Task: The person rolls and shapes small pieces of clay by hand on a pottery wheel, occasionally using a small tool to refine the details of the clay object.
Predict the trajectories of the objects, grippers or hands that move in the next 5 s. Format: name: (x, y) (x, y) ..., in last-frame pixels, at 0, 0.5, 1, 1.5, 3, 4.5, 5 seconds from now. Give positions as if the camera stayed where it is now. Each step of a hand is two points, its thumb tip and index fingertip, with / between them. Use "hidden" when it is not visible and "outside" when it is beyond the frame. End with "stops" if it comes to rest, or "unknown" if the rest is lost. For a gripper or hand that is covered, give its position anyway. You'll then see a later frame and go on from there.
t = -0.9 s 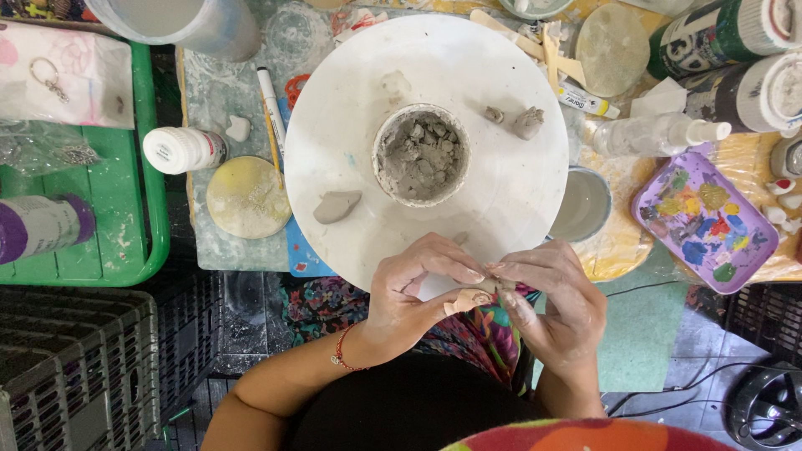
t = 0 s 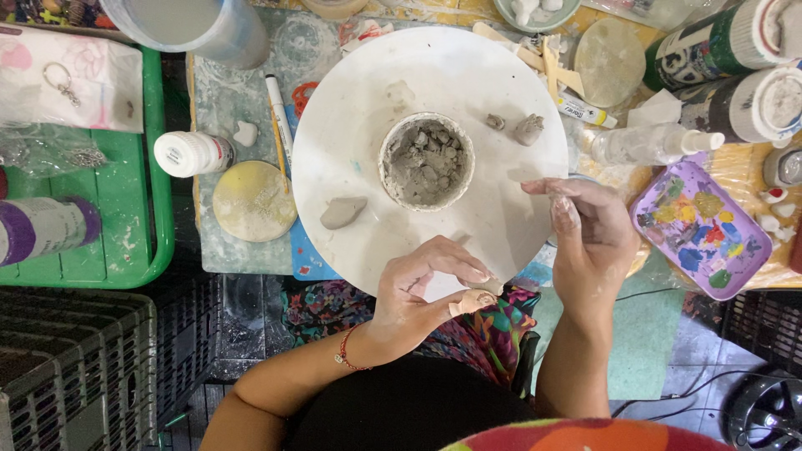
grey clay piece: (489, 287) (478, 289) (503, 288) (492, 305) (501, 330) (591, 240) (560, 220)
left hand: (481, 306)/(479, 279) (471, 304)/(470, 282) (491, 301)/(494, 280) (469, 241)/(562, 250) (475, 250)/(602, 284) (457, 266)/(535, 222) (461, 265)/(535, 226)
right hand: (559, 199)/(564, 186) (536, 173)/(541, 166) (503, 289)/(522, 264) (477, 337)/(499, 322) (500, 319)/(566, 331) (594, 250)/(608, 250) (568, 232)/(581, 225)

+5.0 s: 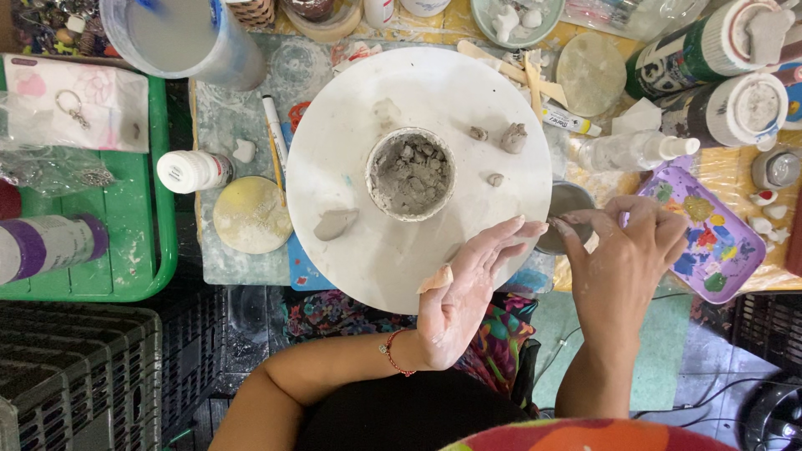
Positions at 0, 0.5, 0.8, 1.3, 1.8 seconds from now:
grey clay piece: (551, 222) (557, 224) (552, 250) (482, 298) (493, 307)
left hand: (447, 266)/(519, 227) (446, 263)/(517, 228) (447, 259)/(517, 211) (465, 229)/(556, 223) (476, 238)/(572, 248)
right hand: (560, 233)/(572, 225) (574, 228)/(589, 222) (571, 253)/(578, 239) (483, 313)/(508, 289) (496, 312)/(536, 261)

